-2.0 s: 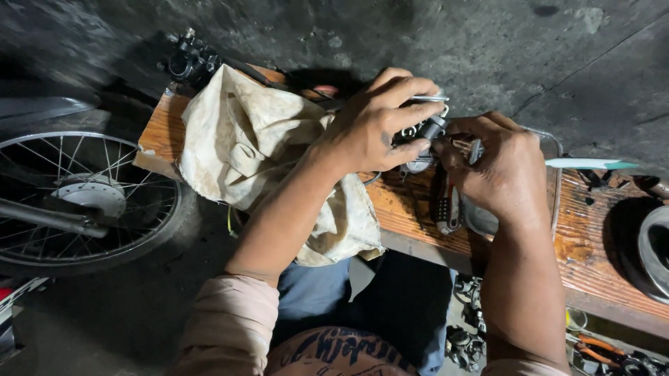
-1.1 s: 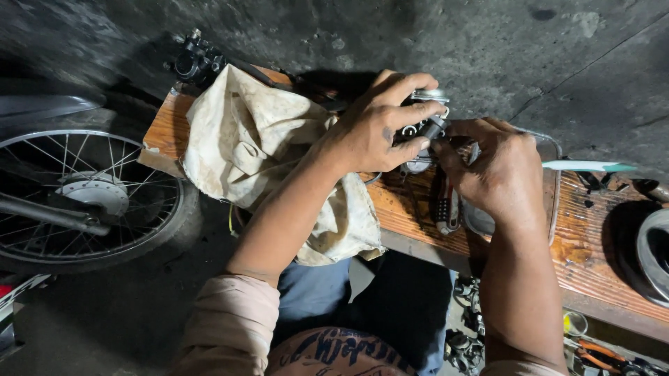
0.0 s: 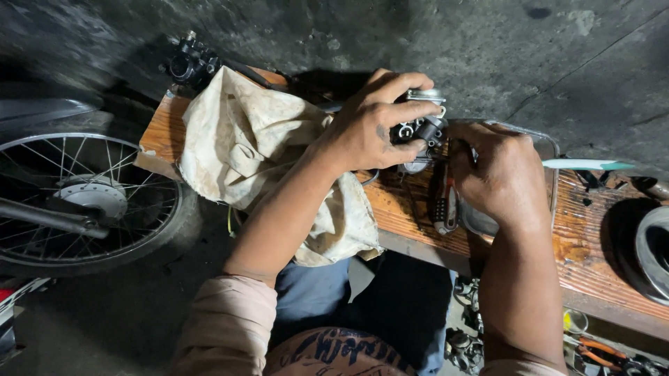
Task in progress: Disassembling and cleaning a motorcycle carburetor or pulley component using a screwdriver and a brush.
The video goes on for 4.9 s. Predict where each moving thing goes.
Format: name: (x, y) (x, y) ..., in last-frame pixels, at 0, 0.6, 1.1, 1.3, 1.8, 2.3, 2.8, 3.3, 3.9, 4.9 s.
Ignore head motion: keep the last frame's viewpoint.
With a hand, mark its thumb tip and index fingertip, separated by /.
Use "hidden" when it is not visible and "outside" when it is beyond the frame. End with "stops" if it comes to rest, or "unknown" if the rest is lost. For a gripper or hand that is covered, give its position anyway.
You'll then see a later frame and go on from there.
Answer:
stained cream cloth rag: (259, 153) (259, 153) (259, 153) (259, 153) (259, 153) (259, 153) (259, 153) (265, 158) (275, 157) (267, 154)
left hand: (418, 143)/(438, 111) (423, 144)/(444, 113) (427, 146)/(449, 113) (427, 144)/(447, 112) (428, 143)/(448, 114) (424, 144)/(444, 112) (412, 106)/(416, 69) (325, 178)/(337, 172) (315, 171)/(308, 152) (295, 162)/(304, 157)
right hand: (466, 158)/(449, 134) (524, 161)/(521, 135) (542, 214)/(542, 197) (538, 207)/(533, 195) (530, 212)/(533, 198) (534, 192)/(536, 180) (529, 168)/(529, 141) (353, 186)/(350, 176) (321, 171)/(324, 166) (317, 176)/(318, 163)

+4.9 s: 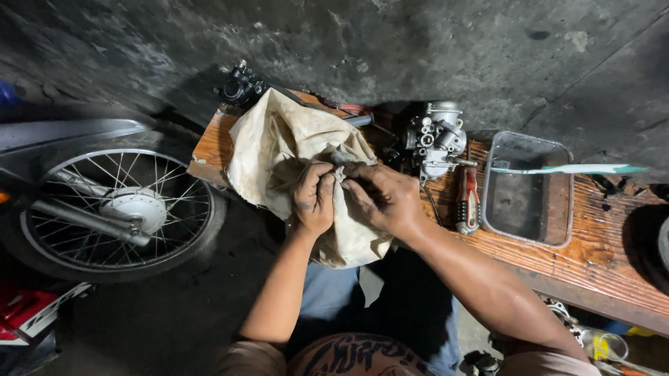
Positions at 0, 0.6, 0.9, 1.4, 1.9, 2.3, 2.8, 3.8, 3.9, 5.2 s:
small metal screw: (341, 175) (349, 178) (347, 179) (347, 179) (344, 182) (345, 182) (343, 187) hidden hidden (458, 153)
left hand: (330, 173)/(337, 169) (342, 178)/(345, 175) (342, 177)/(348, 174) (343, 179)/(342, 176) (335, 177)/(339, 174) (342, 183)/(341, 178) (337, 178)/(342, 180) (357, 180)/(355, 160) (362, 175)/(360, 153) (439, 164)/(453, 134)
right hand: (351, 185)/(351, 174) (361, 183)/(358, 176) (358, 183)/(358, 180) (357, 180)/(353, 178) (353, 187)/(353, 187) (353, 185)/(353, 181) (348, 194)/(353, 186) (422, 172)/(432, 167) (449, 164)/(461, 159) (467, 161)/(467, 150)

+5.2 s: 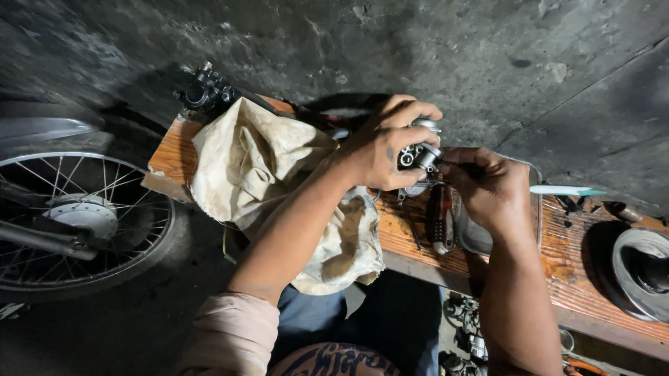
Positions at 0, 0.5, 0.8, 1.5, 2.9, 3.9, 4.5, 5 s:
silver carburetor: (419, 156) (422, 156) (423, 157) (420, 155) (421, 156) (432, 161) (432, 165) (417, 156)
left hand: (420, 176)/(434, 147) (424, 177)/(438, 147) (425, 177)/(438, 147) (422, 175)/(439, 146) (423, 172)/(442, 146) (438, 179)/(459, 137) (445, 170)/(455, 131) (391, 176)/(410, 152)
right hand: (446, 172)/(446, 161) (447, 166)/(450, 159) (446, 163)/(451, 159) (451, 163)/(452, 160) (466, 174)/(454, 170) (527, 246)/(518, 232) (520, 237)/(526, 232) (527, 202)/(524, 195)

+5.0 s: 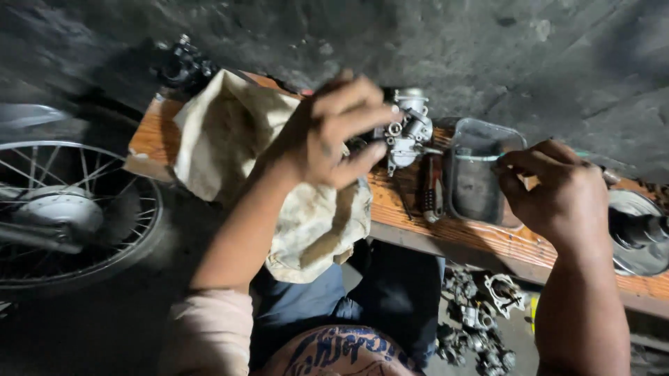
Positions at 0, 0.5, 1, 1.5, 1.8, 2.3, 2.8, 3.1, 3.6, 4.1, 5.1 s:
stained cream cloth rag: (261, 167) (274, 173) (270, 167) stops
left hand: (380, 144)/(397, 119) (339, 178)/(340, 167) (325, 148)/(322, 140) (312, 155)/(314, 140) (314, 152)/(318, 148) (322, 164)/(319, 160) (300, 145)/(307, 134) (309, 150)/(311, 163) (305, 144)/(310, 162) (309, 147)/(319, 158) (307, 162)/(316, 146)
right hand: (511, 168)/(508, 161) (511, 148)/(514, 143) (373, 154)/(383, 159) (328, 160)/(322, 152) (332, 161)/(324, 151) (339, 164)/(334, 148) (328, 174)/(323, 153) (329, 172)/(325, 158) (323, 168)/(324, 159) (325, 161)/(327, 148) (329, 162)/(324, 155)

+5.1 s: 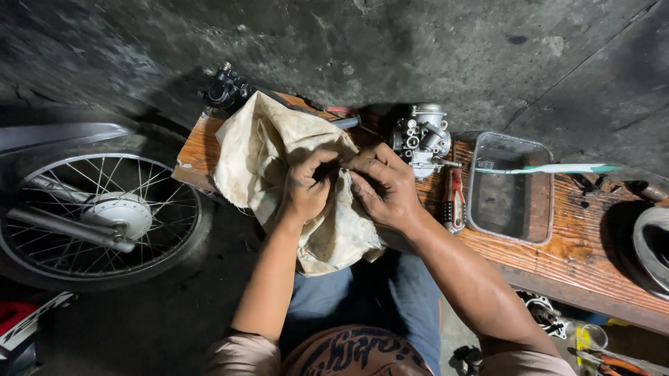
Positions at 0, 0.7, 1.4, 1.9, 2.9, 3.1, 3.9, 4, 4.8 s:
small metal pin: (343, 168) (398, 148) (475, 119) (455, 123) (458, 121) (456, 121) stops
left hand: (331, 173)/(340, 158) (341, 172)/(345, 159) (466, 125)/(475, 114) (444, 127)/(452, 119) (405, 143)/(413, 142) (406, 145)/(413, 144) (424, 148)/(417, 147) (425, 146)/(420, 148) (426, 143)/(425, 142)
right hand: (350, 173)/(345, 166) (391, 167)/(388, 153) (488, 120)/(490, 119) (466, 124)/(466, 124) (461, 125)/(465, 116) (460, 123)/(464, 116) (454, 131)/(458, 121) stops

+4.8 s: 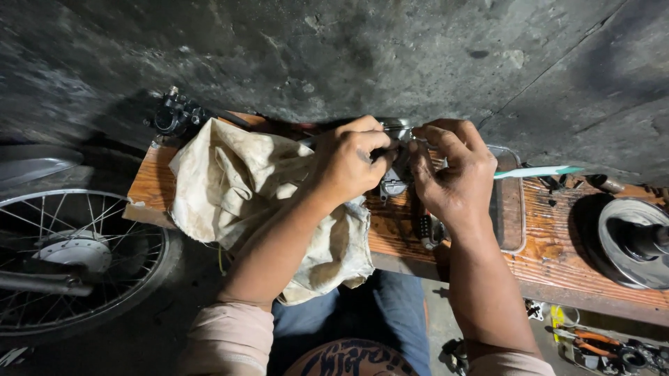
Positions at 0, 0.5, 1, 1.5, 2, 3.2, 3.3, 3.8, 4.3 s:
small metal pin: (414, 138) (410, 140) (405, 142) (401, 144) (402, 146) hidden hidden hidden hidden
left hand: (390, 155)/(389, 154) (392, 153)/(384, 159) (392, 158)/(385, 163) (391, 148)/(388, 147) (399, 149)/(399, 141) (397, 152)/(392, 151) stops
right hand: (414, 143)/(413, 133) (419, 142)/(418, 132) (416, 149)/(417, 135) (409, 152)/(404, 142) (408, 150)/(407, 146) (430, 144)/(430, 136) (428, 144)/(428, 136) (416, 163)/(415, 151) (420, 159)/(417, 152)

